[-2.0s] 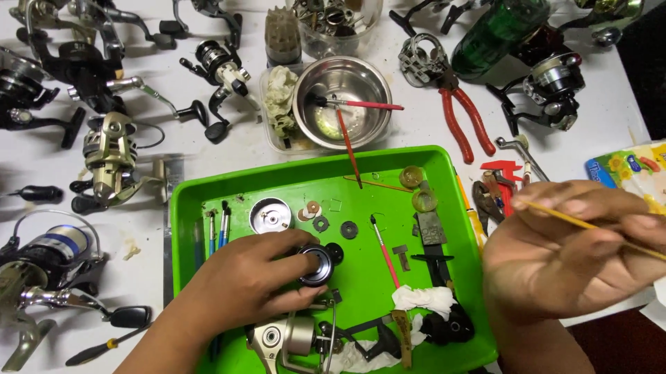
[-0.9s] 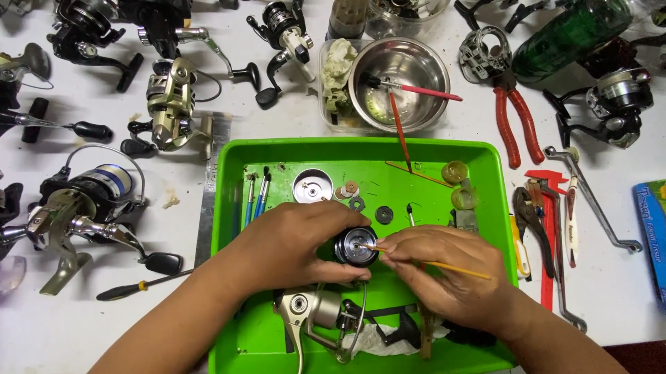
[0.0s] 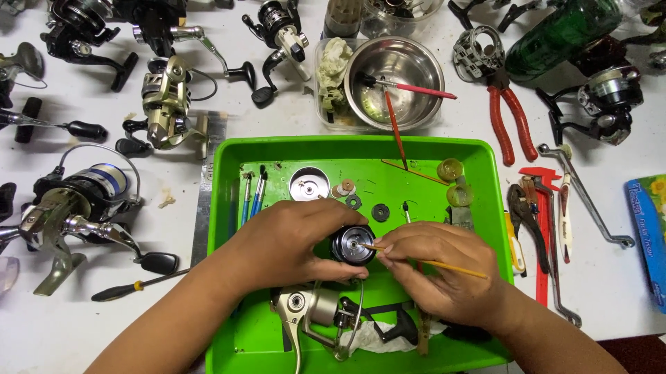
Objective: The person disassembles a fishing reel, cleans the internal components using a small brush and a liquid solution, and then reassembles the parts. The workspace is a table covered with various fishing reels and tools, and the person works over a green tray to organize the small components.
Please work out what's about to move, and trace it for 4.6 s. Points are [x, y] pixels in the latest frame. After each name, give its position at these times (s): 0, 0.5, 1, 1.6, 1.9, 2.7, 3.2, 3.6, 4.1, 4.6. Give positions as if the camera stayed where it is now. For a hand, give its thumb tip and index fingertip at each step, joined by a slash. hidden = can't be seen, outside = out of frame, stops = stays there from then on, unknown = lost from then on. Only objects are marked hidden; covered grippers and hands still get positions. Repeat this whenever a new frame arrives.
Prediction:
dark metal reel spool: [355, 244] [353, 244] [353, 246] [356, 244] [318, 215] [291, 187] [295, 184] [297, 183] [305, 190] [306, 188]
thin yellow-handled brush: [425, 261] [425, 261] [423, 261] [447, 254] [418, 268] [374, 288] stops
left hand: [362, 278]/[362, 224] [362, 281]/[360, 225] [362, 279]/[360, 226] [362, 278]/[365, 224] [332, 243]/[327, 188] [310, 217]/[298, 167] [314, 214]/[301, 162] [316, 211]/[301, 162] [321, 220]/[309, 168] [323, 216]/[309, 167]
right hand: [383, 261]/[389, 254] [381, 261]/[389, 253] [379, 261]/[387, 252] [406, 255]/[409, 244] [442, 262]/[419, 229] [361, 202]/[350, 184] [365, 207]/[333, 198] [335, 202]/[344, 193] [338, 202]/[343, 195] [347, 193]/[343, 189]

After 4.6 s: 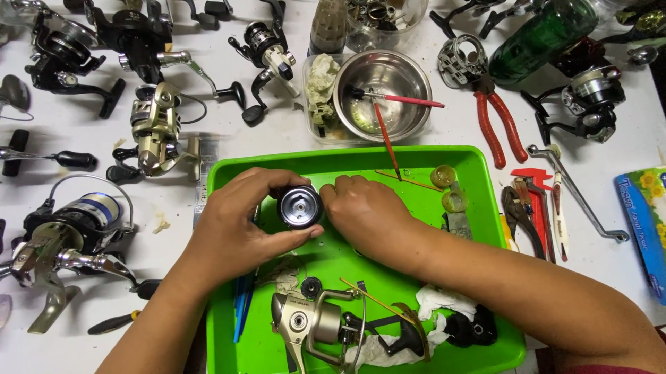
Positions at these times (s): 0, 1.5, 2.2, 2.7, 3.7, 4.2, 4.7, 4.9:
dark metal reel spool: [300, 207] [369, 216] [366, 212] [366, 209] [362, 213] [338, 168] [331, 159] [336, 163]
brown drag washer: hidden [384, 213] [369, 215] [369, 212] hidden hidden hidden hidden
silver metal drag washer: hidden hidden [392, 192] [384, 197] [367, 211] [339, 168] [332, 159] [336, 163]
left hand: [319, 234]/[302, 186] [373, 243]/[381, 192] [373, 243]/[377, 190] [369, 239]/[373, 188] [368, 240]/[372, 194] [358, 194]/[341, 148] [349, 180]/[330, 142] [352, 185]/[337, 144]
right hand: [342, 206]/[338, 202] [396, 211]/[384, 204] [405, 191]/[390, 182] [404, 202]/[390, 185] [383, 210]/[357, 206] [414, 180]/[389, 185] [372, 218]/[347, 204] [366, 209]/[354, 205]

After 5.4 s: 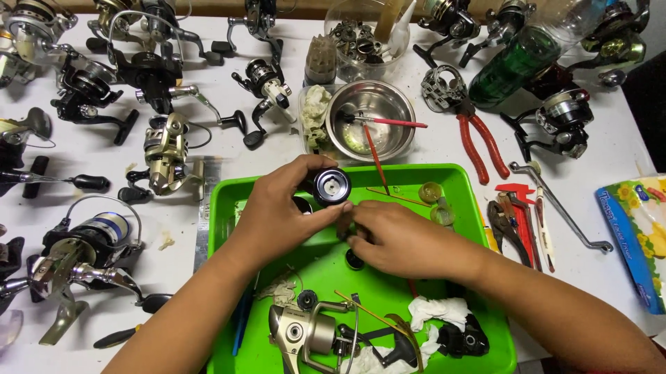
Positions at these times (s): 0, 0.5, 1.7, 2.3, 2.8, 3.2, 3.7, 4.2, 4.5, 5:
dark metal reel spool: [331, 186] [348, 216] [342, 219] [347, 219] [344, 220] [348, 220] [342, 217] [342, 202] [319, 175] [329, 187]
silver metal drag washer: [332, 187] [349, 216] hidden hidden hidden hidden hidden hidden hidden hidden
brown drag washer: hidden hidden hidden [352, 219] [350, 217] [348, 215] [348, 217] [343, 204] [319, 174] [329, 187]
left hand: [347, 208]/[334, 168] [357, 243]/[355, 200] [359, 245]/[357, 211] [361, 245]/[359, 206] [358, 245]/[360, 208] [359, 245]/[358, 206] [357, 243]/[355, 207] [353, 229]/[347, 183] [338, 192]/[321, 157] [344, 208]/[333, 168]
right hand: [350, 238]/[347, 236] [394, 228]/[380, 228] [355, 229]/[353, 228] [355, 218]/[348, 213] [351, 223]/[350, 217] [361, 211]/[355, 204] [362, 226]/[356, 217] [391, 189]/[385, 184] [375, 213]/[377, 236] [359, 227]/[355, 224]

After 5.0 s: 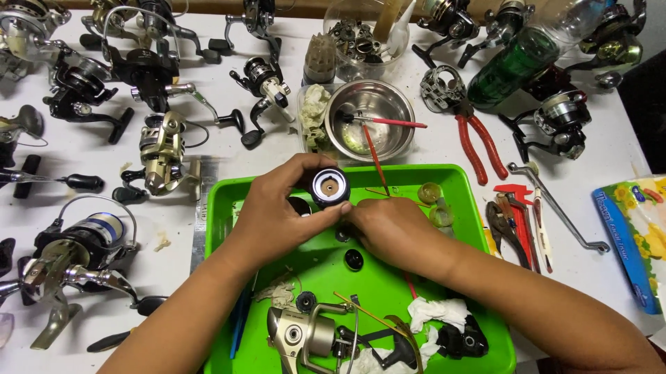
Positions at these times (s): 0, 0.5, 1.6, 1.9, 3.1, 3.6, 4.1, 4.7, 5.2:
dark metal reel spool: [329, 187] [330, 188] [356, 245] [357, 248] [352, 229] [350, 227] stops
silver metal drag washer: hidden hidden [358, 245] [359, 248] [354, 230] hidden hidden hidden hidden
left hand: [344, 208]/[333, 168] [345, 210]/[334, 169] [362, 274]/[367, 230] [365, 281]/[368, 238] [364, 260]/[361, 222] [362, 253]/[360, 213] [363, 250]/[357, 202] stops
right hand: [358, 227]/[354, 224] [355, 228]/[358, 228] [379, 237]/[386, 251] [376, 257]/[370, 251] [373, 228]/[358, 228] [371, 230]/[338, 215] [399, 206]/[368, 205] [396, 226]/[355, 218] [385, 208]/[349, 192]

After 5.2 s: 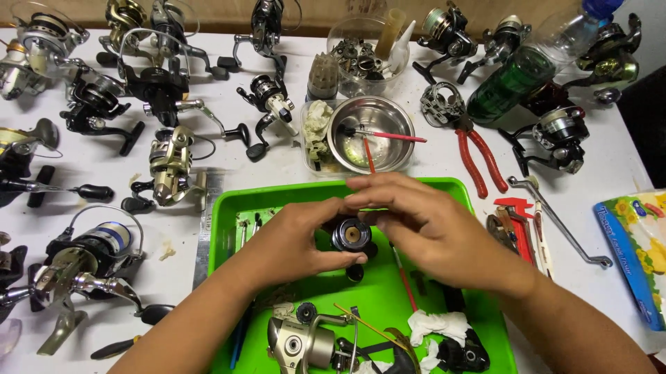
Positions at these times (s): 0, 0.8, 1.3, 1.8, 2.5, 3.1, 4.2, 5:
dark metal reel spool: [351, 235] [351, 234] [350, 234] [328, 195] [293, 172] [287, 173] [279, 176] [341, 212]
silver metal drag washer: hidden [352, 234] [352, 234] [328, 194] [288, 169] [282, 168] hidden [341, 211]
left hand: [361, 263]/[359, 217] [362, 264]/[357, 219] [360, 263]/[356, 218] [346, 215]/[324, 175] [301, 191]/[286, 147] [290, 186]/[288, 143] [269, 174]/[272, 146] [350, 240]/[354, 179]
right hand: [382, 220]/[348, 204] [396, 209]/[382, 190] [369, 240]/[363, 231] [429, 238]/[420, 232] [376, 280]/[350, 266] [391, 265]/[385, 249] [362, 233]/[365, 224] [413, 254]/[420, 258]

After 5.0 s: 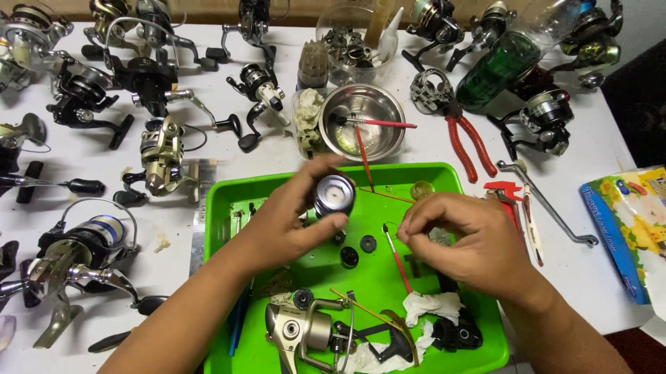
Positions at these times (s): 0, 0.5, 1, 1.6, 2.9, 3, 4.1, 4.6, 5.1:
dark metal reel spool: [334, 195] [350, 207] [351, 207] [354, 207] [344, 201] [345, 199] [343, 186] [336, 182] [337, 191]
silver metal drag washer: [334, 194] [352, 208] hidden hidden hidden hidden hidden hidden hidden
left hand: [343, 222]/[345, 163] [358, 232]/[368, 190] [359, 237]/[364, 188] [361, 232]/[369, 187] [343, 221]/[362, 191] [344, 220]/[364, 187] [344, 204]/[350, 171] [337, 198]/[344, 165] [338, 204]/[344, 175]
right hand: [405, 233]/[412, 236] [374, 214]/[370, 202] [372, 213]/[362, 203] [368, 217]/[365, 213] [358, 221]/[354, 215] [360, 217]/[354, 212] [362, 202]/[342, 179] [357, 202]/[339, 182] [347, 220]/[325, 209]

